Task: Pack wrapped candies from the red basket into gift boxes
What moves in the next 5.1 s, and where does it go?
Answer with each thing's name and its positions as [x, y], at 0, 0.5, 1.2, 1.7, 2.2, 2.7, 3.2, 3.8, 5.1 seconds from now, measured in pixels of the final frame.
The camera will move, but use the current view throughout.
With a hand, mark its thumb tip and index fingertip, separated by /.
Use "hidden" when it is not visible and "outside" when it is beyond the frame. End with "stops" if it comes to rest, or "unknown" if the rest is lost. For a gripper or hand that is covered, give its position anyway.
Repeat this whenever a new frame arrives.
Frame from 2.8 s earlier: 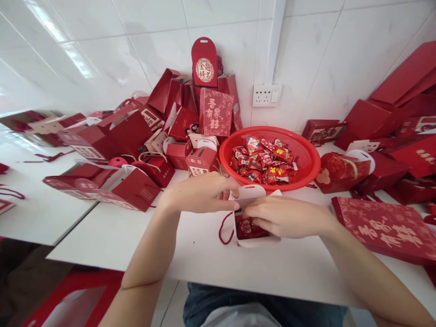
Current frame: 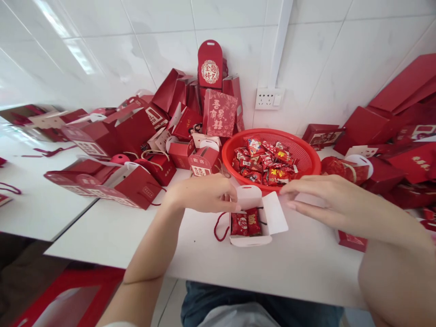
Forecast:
red gift box with double-happiness label: [250, 223] [249, 221] [250, 221] [247, 218] [244, 222] [243, 222] [242, 223] [246, 224] [263, 224]
left hand: [239, 207]/[233, 213] [242, 229]/[254, 208] [240, 215]/[240, 216] [237, 212]/[232, 182] [233, 212]/[237, 209] [236, 215]/[235, 208] [236, 215]/[235, 207] [228, 213]/[230, 195] [272, 197]/[269, 170]
right hand: [288, 200]/[285, 205] [264, 227]/[256, 220] [260, 229]/[256, 228] [267, 244]/[264, 225] [258, 218]/[266, 220] [260, 209]/[261, 214] [294, 211]/[296, 210] [254, 218]/[253, 222] [278, 193]/[266, 156]

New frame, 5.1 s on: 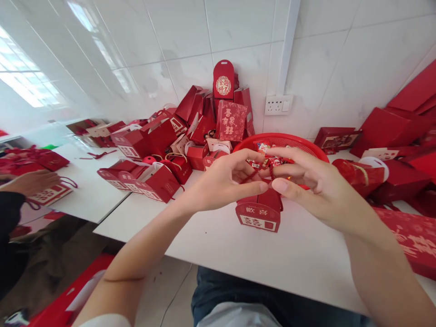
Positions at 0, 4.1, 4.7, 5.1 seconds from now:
left hand: [268, 187]/[268, 166] [187, 131]/[188, 128] [292, 191]/[295, 180] [284, 187]/[292, 179]
right hand: [270, 182]/[264, 154] outside unknown

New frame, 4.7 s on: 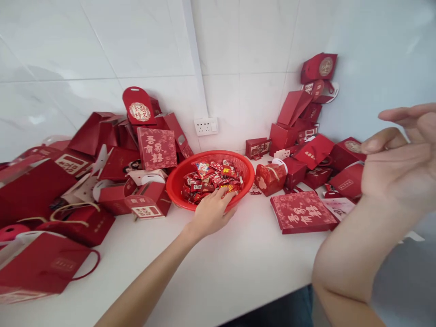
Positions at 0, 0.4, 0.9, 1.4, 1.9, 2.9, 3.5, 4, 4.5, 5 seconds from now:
red gift box with rounded flaps and cord: [315, 152] [315, 152] [315, 152] [291, 160] [252, 173] [198, 267] [212, 257] [218, 258] stops
left hand: [232, 206]/[234, 193] [226, 204]/[231, 193] [226, 206]/[231, 196] [227, 207]/[233, 193] [226, 206]/[221, 178] [209, 217]/[225, 226] [205, 226]/[214, 241] [207, 255]/[208, 245] [195, 266]/[211, 232] [199, 264]/[212, 231]
right hand: [409, 127]/[412, 120] [379, 154]/[381, 150] [288, 176]/[296, 157] unknown

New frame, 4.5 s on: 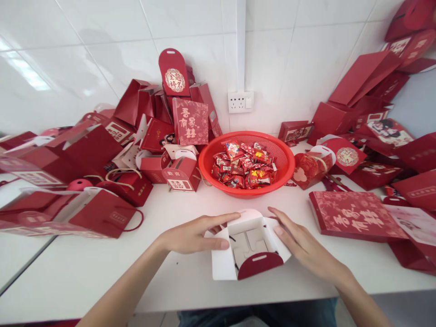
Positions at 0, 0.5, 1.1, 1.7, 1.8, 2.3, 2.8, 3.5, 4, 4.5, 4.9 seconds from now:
red gift box with rounded flaps and cord: [251, 247] [253, 247] [251, 247] [252, 247] [253, 247] [253, 245] [253, 248] [243, 235] stops
left hand: [229, 246]/[242, 215] [233, 245]/[243, 215] [233, 246]/[242, 217] [233, 245]/[241, 216] [233, 244]/[241, 216] [233, 243]/[242, 214] [234, 241]/[242, 212] [219, 202]/[222, 201] [234, 189]/[238, 182] [238, 173]/[241, 174] [241, 164]/[239, 167]
right hand: [275, 227]/[267, 210] [280, 225]/[268, 216] [274, 235]/[277, 233] [284, 238]/[279, 229] [292, 221]/[284, 213] [271, 242]/[266, 253] [271, 280]/[255, 222] [271, 209]/[268, 197] [248, 165]/[247, 169] stops

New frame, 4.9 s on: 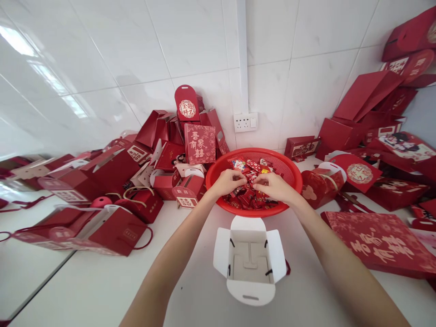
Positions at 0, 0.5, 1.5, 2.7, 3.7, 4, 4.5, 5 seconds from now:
left hand: [247, 181]/[246, 184] [248, 176]/[247, 179] [241, 207]/[244, 199] [251, 184]/[248, 174] [249, 207]/[255, 204] [252, 211]/[256, 206] [250, 182]/[250, 186] [256, 176]/[250, 182]
right hand: [253, 185]/[252, 188] [248, 186]/[252, 191] [255, 187]/[254, 188] [253, 183]/[253, 181] [260, 174]/[264, 171] [261, 173]/[263, 171] [260, 170]/[261, 171] [257, 172]/[262, 171]

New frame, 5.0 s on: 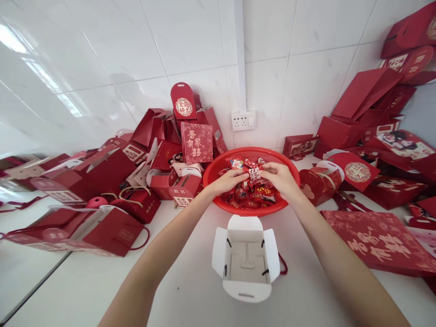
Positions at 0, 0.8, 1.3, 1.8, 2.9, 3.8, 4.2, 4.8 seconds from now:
handful of red wrapped candies: [254, 174] [258, 174] [251, 174] [256, 175] [259, 172] [279, 173] stops
left hand: [254, 175]/[248, 181] [242, 183]/[253, 172] [250, 187]/[250, 165] [256, 189]/[255, 172] [255, 184]/[248, 167] [232, 188]/[232, 190] [235, 195]/[236, 196] [233, 198]/[230, 197]
right hand: [254, 171]/[260, 170] [257, 171]/[258, 169] [251, 177]/[255, 176] [256, 177]/[259, 169] [255, 173]/[260, 169] [279, 157]/[277, 159] [273, 159]/[275, 158] [271, 160]/[272, 158]

